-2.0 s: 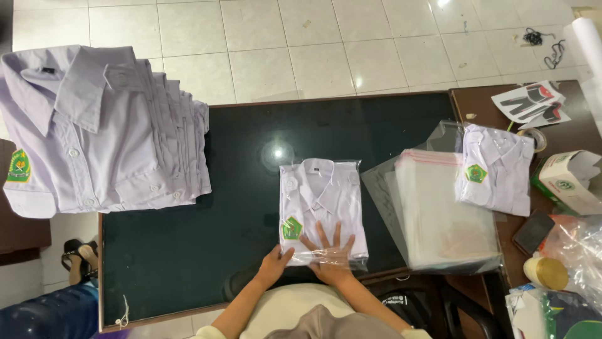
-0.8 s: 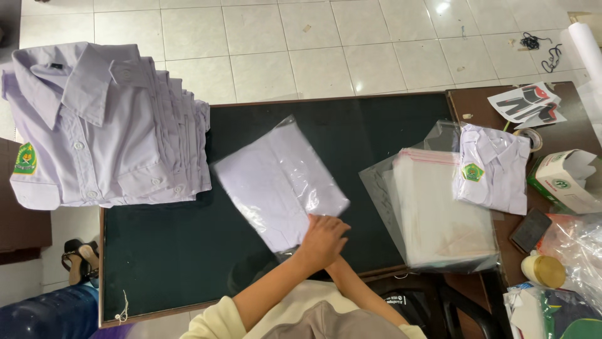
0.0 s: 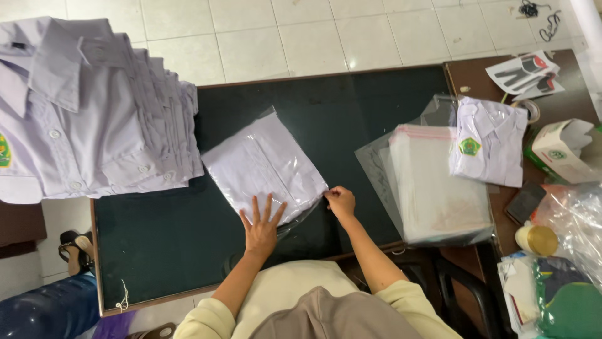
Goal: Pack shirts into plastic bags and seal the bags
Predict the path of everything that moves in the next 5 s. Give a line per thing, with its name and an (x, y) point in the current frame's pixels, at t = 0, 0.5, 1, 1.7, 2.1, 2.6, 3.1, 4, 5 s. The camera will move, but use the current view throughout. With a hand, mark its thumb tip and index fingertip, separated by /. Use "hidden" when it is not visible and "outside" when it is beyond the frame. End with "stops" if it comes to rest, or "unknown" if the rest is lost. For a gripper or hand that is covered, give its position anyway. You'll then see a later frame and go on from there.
left hand: (272, 232)/(286, 208) (277, 224)/(293, 200) (278, 223)/(291, 199) (288, 220)/(290, 202) (284, 218)/(287, 203) (290, 226)/(301, 205) (295, 228)/(306, 211) (293, 226)/(304, 210) (291, 244)/(303, 225)
right hand: (325, 199)/(327, 198) (308, 213)/(320, 211) (322, 219)/(323, 221) (320, 214)/(321, 215) (318, 209)/(322, 207) (326, 212)/(323, 212) (323, 211)/(327, 213) (335, 210)/(333, 212) (334, 226)/(336, 227)

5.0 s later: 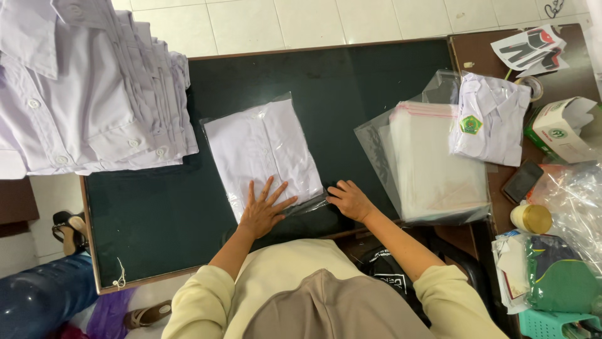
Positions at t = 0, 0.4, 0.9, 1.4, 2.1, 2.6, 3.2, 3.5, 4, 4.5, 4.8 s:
left hand: (285, 221)/(298, 202) (264, 231)/(268, 226) (256, 228)/(257, 230) (267, 229)/(267, 230) (271, 234)/(267, 237) (257, 239)/(254, 228) (243, 225)/(243, 227) (246, 223)/(246, 226) (246, 225)/(236, 218) (233, 215)/(232, 222) (236, 221)/(220, 218)
right hand: (329, 204)/(331, 205) (325, 206)/(325, 203) (305, 215)/(307, 216) (288, 221)/(290, 219) (290, 222)/(292, 221) (318, 212)/(315, 212) (315, 200)/(317, 200) (317, 197)/(318, 199) (315, 197)/(317, 195) stops

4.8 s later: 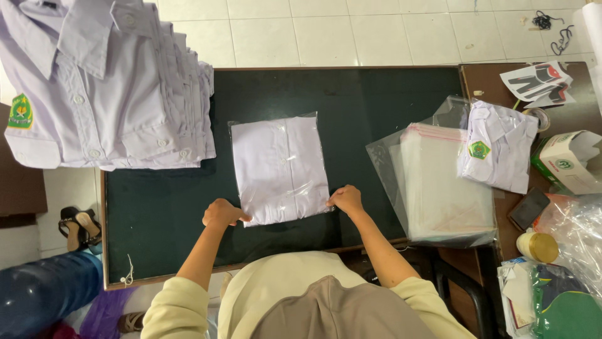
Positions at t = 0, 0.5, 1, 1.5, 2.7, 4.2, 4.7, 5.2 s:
lavender shirt in a clear bag: (279, 169) (315, 161) (323, 187) (318, 191) (321, 189) (502, 140) stops
left hand: (249, 226)/(233, 223) (261, 216)/(260, 214) (258, 209)/(257, 201) (299, 245)/(309, 226) (312, 234)/(319, 222) (225, 215)/(227, 210) (139, 141)/(143, 159) (168, 142)/(172, 151)
right hand: (327, 209)/(328, 204) (367, 176)/(378, 178) (285, 230)/(289, 230) (340, 218)/(352, 197) (340, 217)/(328, 223) unknown

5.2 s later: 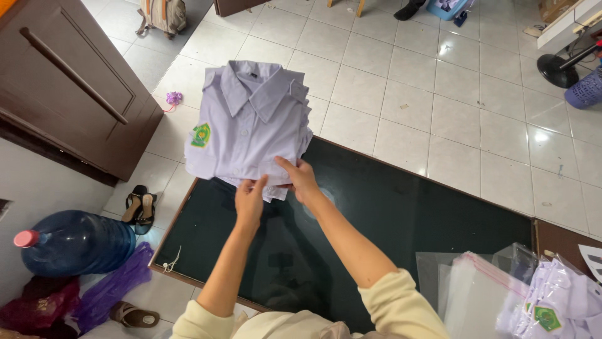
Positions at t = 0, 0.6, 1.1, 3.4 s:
folded lavender shirt with green badge: (245, 124) (307, 234) (337, 267) (325, 266)
left hand: (265, 181)/(263, 189) (276, 247)/(278, 243) (306, 298)/(289, 292) (283, 293)/(274, 289)
right hand: (281, 164)/(285, 165) (340, 270)/(344, 254) (367, 309)/(372, 316) outside

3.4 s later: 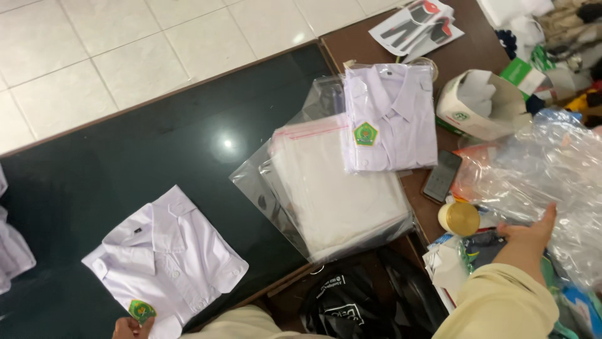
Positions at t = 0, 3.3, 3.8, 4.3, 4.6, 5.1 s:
clear plastic bag: hidden (546, 213) (572, 209) (446, 219) (392, 226) (412, 238)
bunch of crinkled clear plastic bags: (538, 184) (318, 187) stops
right hand: (554, 204)/(535, 225) (508, 264)/(524, 255) (573, 252)/(594, 271) (360, 194)/(369, 192) (268, 185)/(289, 175) (390, 236)/(407, 245)

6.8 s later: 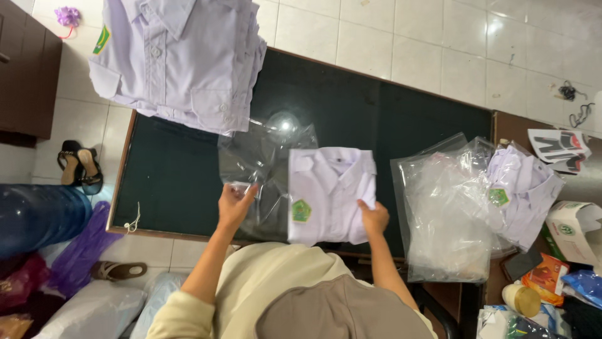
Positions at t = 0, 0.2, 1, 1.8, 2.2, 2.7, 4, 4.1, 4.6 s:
folded lavender shirt with green badge: (331, 196) (360, 202) (365, 206) (360, 206) (361, 202) (365, 204) (396, 225) (397, 231) (389, 232)
clear plastic bag: (259, 179) (279, 167) (262, 180) (272, 178) (272, 178) (272, 178) (305, 178) (305, 175) (305, 163)
left hand: (259, 193)/(243, 197) (270, 183)/(253, 188) (238, 218)/(210, 220) (331, 218)/(317, 198) (334, 207)/(314, 195) (353, 196)/(329, 191) (302, 246)/(311, 208) (296, 242)/(309, 216) (309, 212)/(302, 210)
right hand: (359, 205)/(367, 210) (380, 216)/(389, 220) (363, 205)/(385, 203) (371, 204)/(393, 219) (370, 201)/(389, 206) (374, 202)/(389, 200) (391, 221)/(399, 217) (392, 228)/(400, 224) (386, 233)/(391, 231)

